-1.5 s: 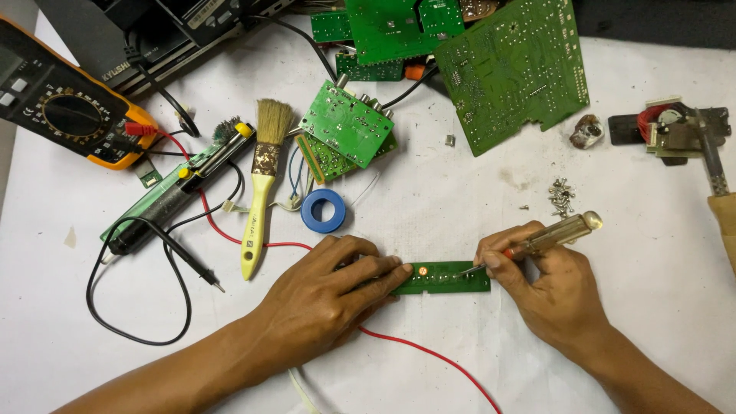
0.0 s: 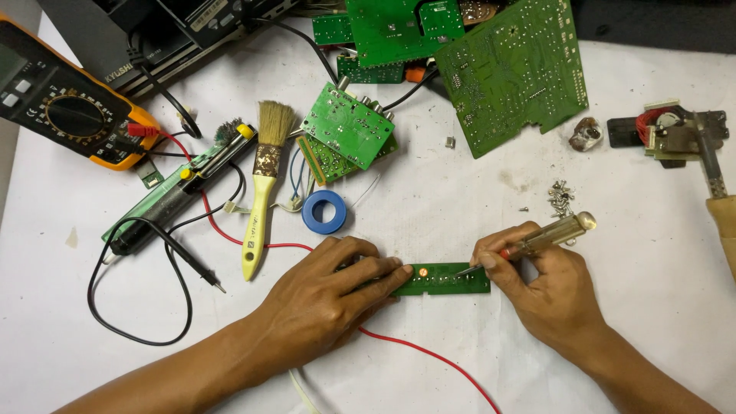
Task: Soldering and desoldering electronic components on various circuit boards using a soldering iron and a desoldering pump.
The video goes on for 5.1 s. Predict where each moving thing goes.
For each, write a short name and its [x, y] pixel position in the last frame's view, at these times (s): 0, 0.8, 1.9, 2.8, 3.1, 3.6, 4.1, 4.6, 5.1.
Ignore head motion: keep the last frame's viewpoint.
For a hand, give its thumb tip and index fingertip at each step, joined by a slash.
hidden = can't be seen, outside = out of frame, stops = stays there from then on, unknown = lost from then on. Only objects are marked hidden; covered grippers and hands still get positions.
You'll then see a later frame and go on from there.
clear-handled tester screwdriver: [534, 241] [565, 227] [581, 245] [544, 252] [540, 252] [538, 248] stops
narrow green circuit board: [432, 278] [432, 279] [416, 277] [417, 272] stops
left hand: [395, 291]/[410, 268] [396, 294]/[411, 269] [374, 291]/[395, 270] stops
right hand: [486, 254]/[487, 257] [525, 230]/[524, 234] [547, 243]/[531, 243] [498, 253]/[499, 259] [495, 251]/[500, 262] [491, 248]/[498, 265] [490, 245]/[490, 267] [496, 243]/[495, 260] [495, 245]/[496, 260]

